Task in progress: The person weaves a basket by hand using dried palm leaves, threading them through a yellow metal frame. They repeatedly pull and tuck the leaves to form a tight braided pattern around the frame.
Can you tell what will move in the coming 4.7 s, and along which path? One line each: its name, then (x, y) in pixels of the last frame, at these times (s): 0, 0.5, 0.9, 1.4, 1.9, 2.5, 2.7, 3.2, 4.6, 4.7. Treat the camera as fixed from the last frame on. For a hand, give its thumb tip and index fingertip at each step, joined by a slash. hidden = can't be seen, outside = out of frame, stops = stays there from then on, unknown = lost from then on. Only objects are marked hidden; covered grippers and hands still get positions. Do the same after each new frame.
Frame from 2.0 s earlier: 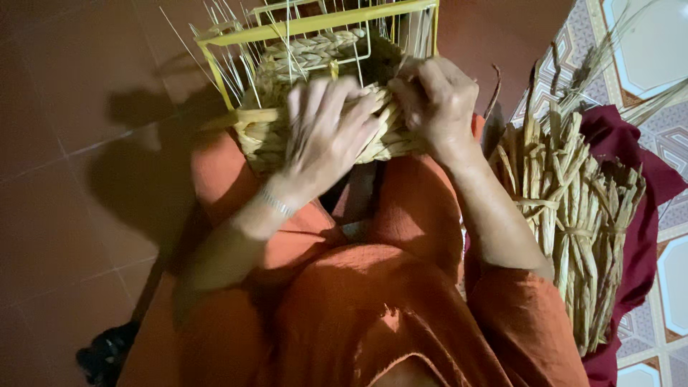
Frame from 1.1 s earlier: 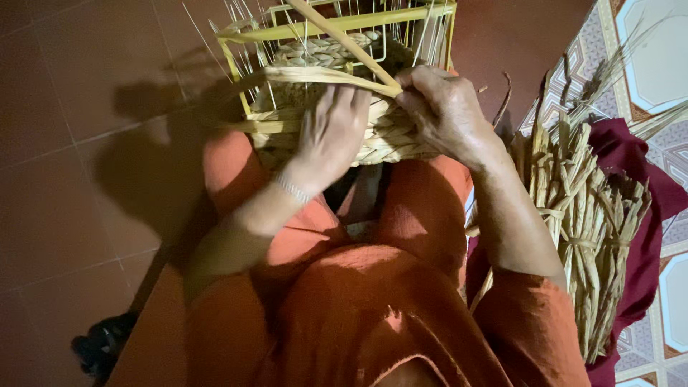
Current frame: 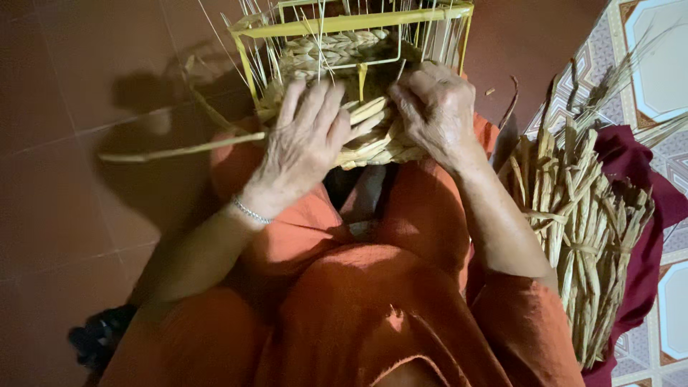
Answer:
long dried palm leaf strand: (220, 118) (287, 125) (294, 127) (273, 31) (288, 60) (304, 132) (414, 88) (457, 276) (370, 74) (351, 78)
left hand: (335, 123)/(336, 111) (215, 135)/(198, 107) (311, 167)/(315, 144) (358, 93)/(363, 89) (344, 89)/(356, 87) (355, 91)/(359, 91) (353, 93)/(353, 97) (342, 101)/(343, 93) (247, 117)/(260, 113) (224, 129)/(236, 130)
right hand: (398, 86)/(404, 89) (398, 75)/(408, 67) (390, 86)/(382, 87) (387, 74)/(387, 63) (344, 100)/(366, 99) (383, 52)/(387, 62) (397, 98)/(391, 97) (387, 105)/(382, 96) (452, 86)/(454, 85) (457, 85)/(458, 80)

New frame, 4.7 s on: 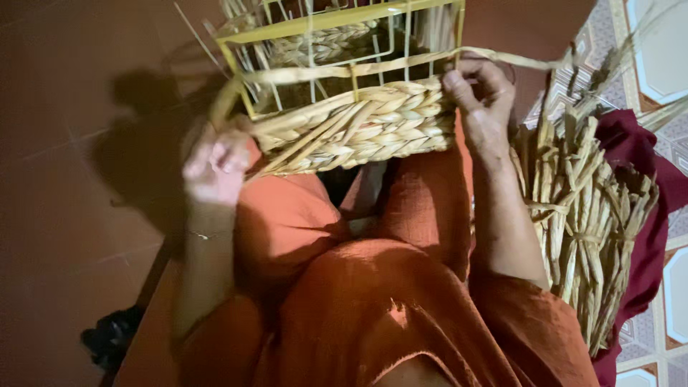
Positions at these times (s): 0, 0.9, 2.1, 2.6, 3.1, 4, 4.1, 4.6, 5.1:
woven basket on yellow metal frame: (346, 84) (365, 76) (367, 77) (373, 74) stops
long dried palm leaf strand: (344, 71) (263, 88) (266, 121) (271, 115) (259, 112) (310, 181) (310, 194) (275, 134) (359, 163)
left hand: (215, 126)/(227, 126) (136, 123)/(161, 118) (264, 148)/(243, 141) (353, 100)/(359, 91) (352, 142)/(357, 142) (309, 167)/(306, 128) (314, 165)/(317, 141) (337, 76)/(331, 73) (331, 146)/(328, 144)
right hand: (451, 77)/(452, 72) (471, 64)/(476, 62) (385, 93)/(365, 75) (379, 88)/(382, 85) (362, 76)/(367, 76) (355, 80)/(361, 63) (363, 87)/(347, 70) (348, 93)/(352, 87) (357, 61)/(354, 69)

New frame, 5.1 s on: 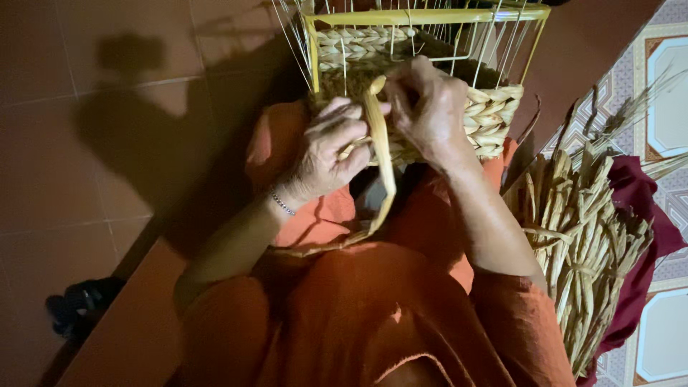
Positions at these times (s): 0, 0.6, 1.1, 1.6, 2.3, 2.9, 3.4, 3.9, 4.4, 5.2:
woven basket on yellow metal frame: (419, 84) (424, 84) (429, 79) (442, 82) (433, 85) (439, 83) (420, 95) (420, 91) (442, 81) (414, 69)
long dried palm leaf strand: (385, 167) (175, 111) (287, 101) (259, 100) (216, 105) (331, 98) (296, 125) (312, 36) (349, 35) (231, 88)
left hand: (365, 144)/(362, 142) (311, 100)/(294, 95) (321, 153)/(309, 132) (352, 89)/(354, 73) (360, 98)/(351, 75) (318, 93)/(306, 96) (272, 115)/(270, 112) (313, 83)/(323, 65) (328, 61)/(320, 51) (149, 68)/(204, 69)
right hand: (403, 71)/(398, 78) (382, 91)/(392, 102) (381, 98)/(372, 82) (391, 95)/(392, 96) (370, 96)/(370, 100) (378, 73)/(389, 88) (337, 129)/(338, 106) (337, 97)/(342, 83) (403, 98)/(398, 92) (520, 62)/(523, 50)

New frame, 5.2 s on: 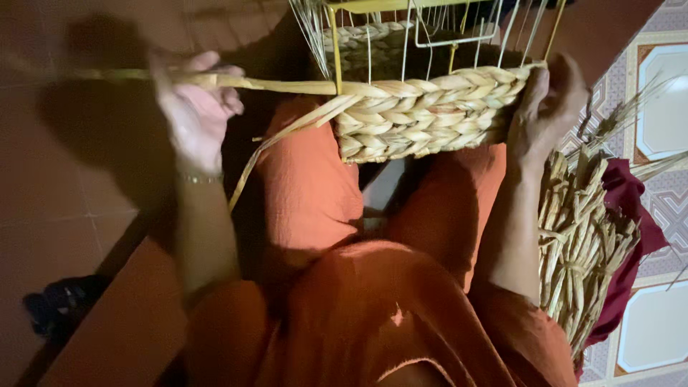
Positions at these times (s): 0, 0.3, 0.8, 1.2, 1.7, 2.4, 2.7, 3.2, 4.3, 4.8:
woven basket on yellow metal frame: (435, 73) (456, 79) (452, 92) (479, 79) (470, 88) (476, 121) (466, 115) (486, 115) (487, 118) (507, 116)
long dried palm leaf strand: (247, 83) (311, 90) (237, 152) (334, 59) hidden hidden hidden hidden hidden hidden
left hand: (165, 58)/(220, 62) (324, 148)/(310, 127) (329, 77)/(323, 72) (285, 86)/(283, 78) (326, 74)/(298, 38) (338, 68)/(330, 29) (329, 66)/(313, 23) (490, 154)/(501, 150) (515, 143)/(518, 141) (521, 138)/(541, 136)
right hand: (547, 73)/(551, 60) (407, 104)/(403, 90) (370, 112)/(374, 91) (444, 78)/(440, 57) (654, 106)/(674, 121) (615, 171)/(631, 155) (596, 163)/(601, 151) (602, 161)/(612, 165) (598, 153)/(596, 156) (581, 217)/(580, 217)

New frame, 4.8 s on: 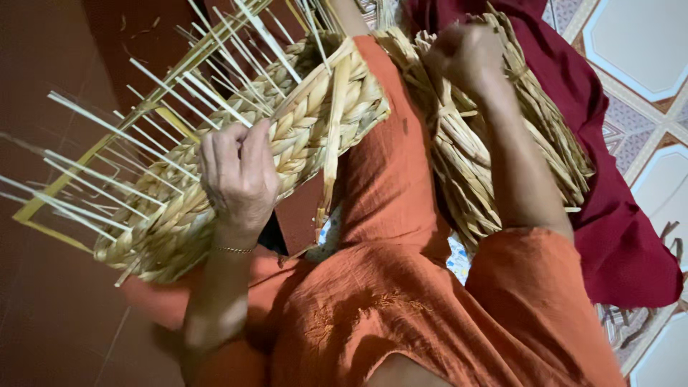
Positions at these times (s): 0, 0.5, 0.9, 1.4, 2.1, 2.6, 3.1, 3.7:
woven basket on yellow metal frame: (220, 151) (224, 145) (221, 148) (219, 147) (221, 151) (228, 148) (231, 143) (236, 143)
left hand: (261, 134)/(260, 123) (266, 136)/(265, 121) (265, 137)/(265, 123) (265, 139)/(266, 125) (267, 134)/(267, 122) (271, 133)/(271, 121) stops
right hand: (433, 47)/(434, 47) (416, 53)/(416, 51) (382, 35)/(398, 27) unknown

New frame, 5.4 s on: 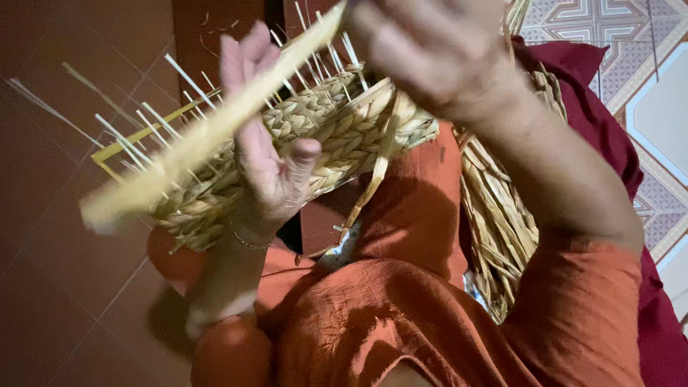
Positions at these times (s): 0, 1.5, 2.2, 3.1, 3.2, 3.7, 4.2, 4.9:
woven basket on yellow metal frame: (279, 134) (258, 134) (264, 129) (261, 131) stops
wide dried palm leaf strand: (220, 124) (230, 175) (245, 161) (225, 186) (225, 184) (334, 114) (319, 124) (319, 112)
left hand: (310, 141)/(251, 57) (335, 99)/(335, 90) (365, 96)/(370, 89) (335, 69)/(325, 85) (342, 83)/(344, 88) (323, 127)/(304, 104) (290, 151)/(292, 153) (298, 135)/(287, 124)
right hand: (354, 33)/(365, 16) (388, 88)/(398, 88) (390, 66)/(396, 67) (375, 78)/(369, 71) (376, 76)/(372, 71) (372, 99)/(356, 86) (348, 63)/(365, 72) (354, 101)/(350, 96)

